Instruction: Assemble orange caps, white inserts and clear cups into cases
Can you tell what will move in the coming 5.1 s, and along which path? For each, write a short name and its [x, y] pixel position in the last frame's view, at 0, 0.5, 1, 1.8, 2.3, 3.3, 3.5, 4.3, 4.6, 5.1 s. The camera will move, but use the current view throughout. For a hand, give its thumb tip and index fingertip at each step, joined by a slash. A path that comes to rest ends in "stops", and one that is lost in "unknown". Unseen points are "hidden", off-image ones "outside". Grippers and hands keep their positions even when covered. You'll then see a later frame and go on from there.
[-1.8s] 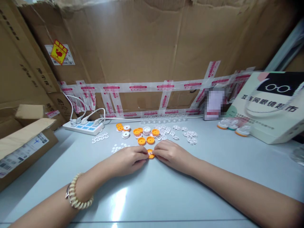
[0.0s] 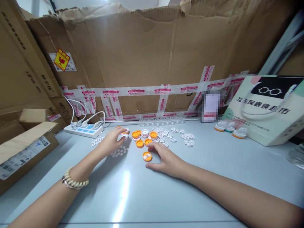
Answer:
white round lid ring: [145, 132] [145, 132] [145, 128] [143, 153] [145, 155] [148, 158] [148, 159] [146, 158] stops
left hand: [126, 136]/[129, 132] [141, 134]/[143, 128] [146, 130]/[150, 126] [144, 159]/[147, 149] [144, 160]/[149, 153] [143, 159]/[153, 163] [143, 158]/[153, 163] [143, 160]/[152, 163] [145, 162]/[152, 159] [146, 167]/[152, 157]
right hand: [148, 166]/[145, 148] [150, 163]/[148, 150] [150, 162]/[146, 155] [149, 163]/[146, 156] [148, 164]/[146, 156] [148, 166]/[148, 158] [149, 165]/[148, 158] [151, 162]/[148, 158] [154, 151]/[152, 148] [162, 137]/[160, 137]

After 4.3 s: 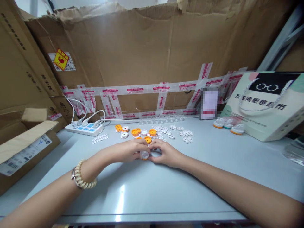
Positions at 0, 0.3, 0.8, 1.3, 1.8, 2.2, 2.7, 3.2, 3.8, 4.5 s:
orange cap: [144, 158] [144, 158] [144, 157] [148, 143] [152, 144] stops
white round lid ring: [144, 154] [144, 153] [144, 153] [145, 141] [149, 143] [149, 146] [148, 146] [148, 148] [149, 144] [149, 142]
left hand: [142, 156]/[150, 159] [143, 158]/[150, 155] [145, 163]/[150, 153] [146, 147]/[149, 136] [149, 150]/[153, 139] [149, 152]/[152, 143] [148, 152]/[150, 142] [148, 153]/[152, 146] [150, 149]/[153, 143] [148, 143]/[154, 138]
right hand: [150, 158]/[147, 154] [152, 148]/[150, 145] [160, 134]/[158, 134] [153, 140]/[148, 142] [154, 142]/[150, 141] [154, 144]/[149, 143] [153, 144]/[150, 145] [152, 146]/[148, 146] [153, 142]/[149, 142] [154, 142]/[150, 141]

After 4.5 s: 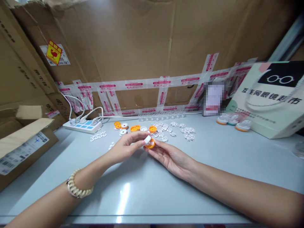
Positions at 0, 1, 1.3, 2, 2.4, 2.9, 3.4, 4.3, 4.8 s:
orange cap: [150, 145] [152, 145] [152, 145] [153, 147] [152, 148] [142, 153] [144, 153] stops
white round lid ring: [148, 140] [149, 143] [149, 144] [149, 145] [148, 147] [141, 150] [143, 150] stops
white perforated basket insert: [182, 125] [182, 125] [182, 125] [182, 125] [182, 125] [180, 126] [179, 126] [144, 136] [144, 138]
left hand: [146, 142]/[153, 136] [147, 146]/[152, 137] [147, 147]/[153, 138] [148, 151]/[152, 140] [149, 153]/[151, 142] [143, 154]/[146, 152] [143, 155]/[148, 150] [144, 147]/[146, 136] [141, 139]/[143, 140]
right hand: [153, 141]/[148, 139] [153, 141]/[149, 139] [153, 141]/[150, 141] [153, 142]/[149, 143] [152, 143]/[149, 145] [163, 134]/[165, 138] [175, 127]/[173, 126] [147, 135]/[147, 135] [153, 132]/[154, 129]

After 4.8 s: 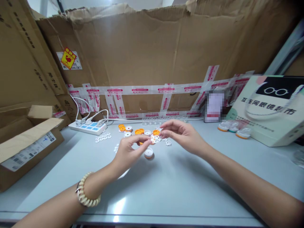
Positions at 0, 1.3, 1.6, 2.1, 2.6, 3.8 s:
left hand: [150, 141]/[152, 142] [150, 145]/[152, 147] [150, 146]/[153, 148] [149, 145]/[152, 146] [149, 146]/[153, 148] [151, 149]/[154, 147]
right hand: [162, 134]/[161, 132] [156, 149]/[152, 141] [156, 146]/[151, 142] [155, 148]/[150, 142] [153, 150]/[151, 144] [156, 152]/[154, 144]

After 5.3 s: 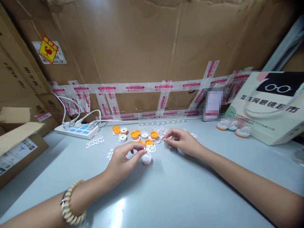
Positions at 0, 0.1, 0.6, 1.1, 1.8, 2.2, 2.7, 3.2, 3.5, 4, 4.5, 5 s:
orange cap: [147, 163] [147, 163] [147, 163] [147, 163] [147, 163] [147, 163] [147, 163] [147, 163] [148, 164] [151, 159] stops
white round lid ring: [147, 158] [147, 158] [147, 158] [147, 158] [147, 158] [147, 158] [147, 158] [147, 158] [150, 161] [151, 156] stops
white perforated basket insert: [151, 148] [150, 148] [150, 148] [151, 149] [153, 151] [152, 152] [153, 153] [155, 156] [156, 151] [153, 149] [151, 153] [152, 153]
small white perforated cover: [162, 138] [163, 140] [158, 141] [159, 143] [154, 149] [154, 150] [155, 151] [157, 156] [158, 150] [154, 148] hidden hidden
left hand: [144, 150]/[145, 151] [144, 150]/[145, 150] [144, 150]/[145, 151] [145, 151]/[147, 152] [147, 153]/[149, 152] [148, 154]/[150, 154] [147, 154]/[149, 155] [147, 157]/[150, 160] [148, 157]/[149, 152] [153, 161]/[151, 152] [154, 160]/[154, 148] [154, 160]/[155, 149]
right hand: [163, 140]/[165, 140] [163, 141]/[163, 140] [160, 143]/[158, 142] [160, 144]/[156, 138] [155, 155]/[152, 143] [155, 155]/[152, 144] [154, 157]/[151, 148] [154, 164]/[153, 149] [155, 155]/[159, 148] [154, 148]/[152, 144] [153, 150]/[150, 151] [153, 152]/[151, 156]

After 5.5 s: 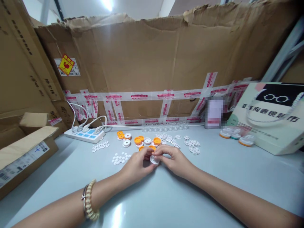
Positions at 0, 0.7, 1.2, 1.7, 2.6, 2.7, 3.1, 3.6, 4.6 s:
orange cap: [154, 163] [156, 166] [151, 152] [152, 156] [154, 158] [154, 158] [154, 160] [149, 158] [151, 157]
white round lid ring: [154, 160] [155, 162] [149, 147] [151, 151] [152, 153] [152, 153] [153, 155] [149, 154] [151, 152]
white perforated basket insert: [154, 158] [155, 159] [149, 143] [151, 144] [153, 146] [153, 146] [152, 149] [149, 147] [151, 146]
clear plastic cup: [186, 127] [188, 124] [166, 120] [153, 140] [154, 143] [154, 144] [153, 145] [149, 145] [151, 143]
left hand: [157, 164]/[158, 155] [157, 170]/[156, 156] [155, 153]/[149, 143] [156, 156]/[157, 144] [156, 158]/[157, 149] [156, 158]/[157, 149] [156, 159]/[158, 151] [154, 156]/[152, 149] [150, 153]/[154, 148]
right hand: [155, 157]/[153, 160] [184, 127]/[185, 121] [168, 121]/[169, 115] [153, 144]/[151, 134] [154, 151]/[148, 139] [156, 149]/[149, 139] [156, 149]/[152, 142] [151, 148]/[150, 145] [157, 143]/[149, 138]

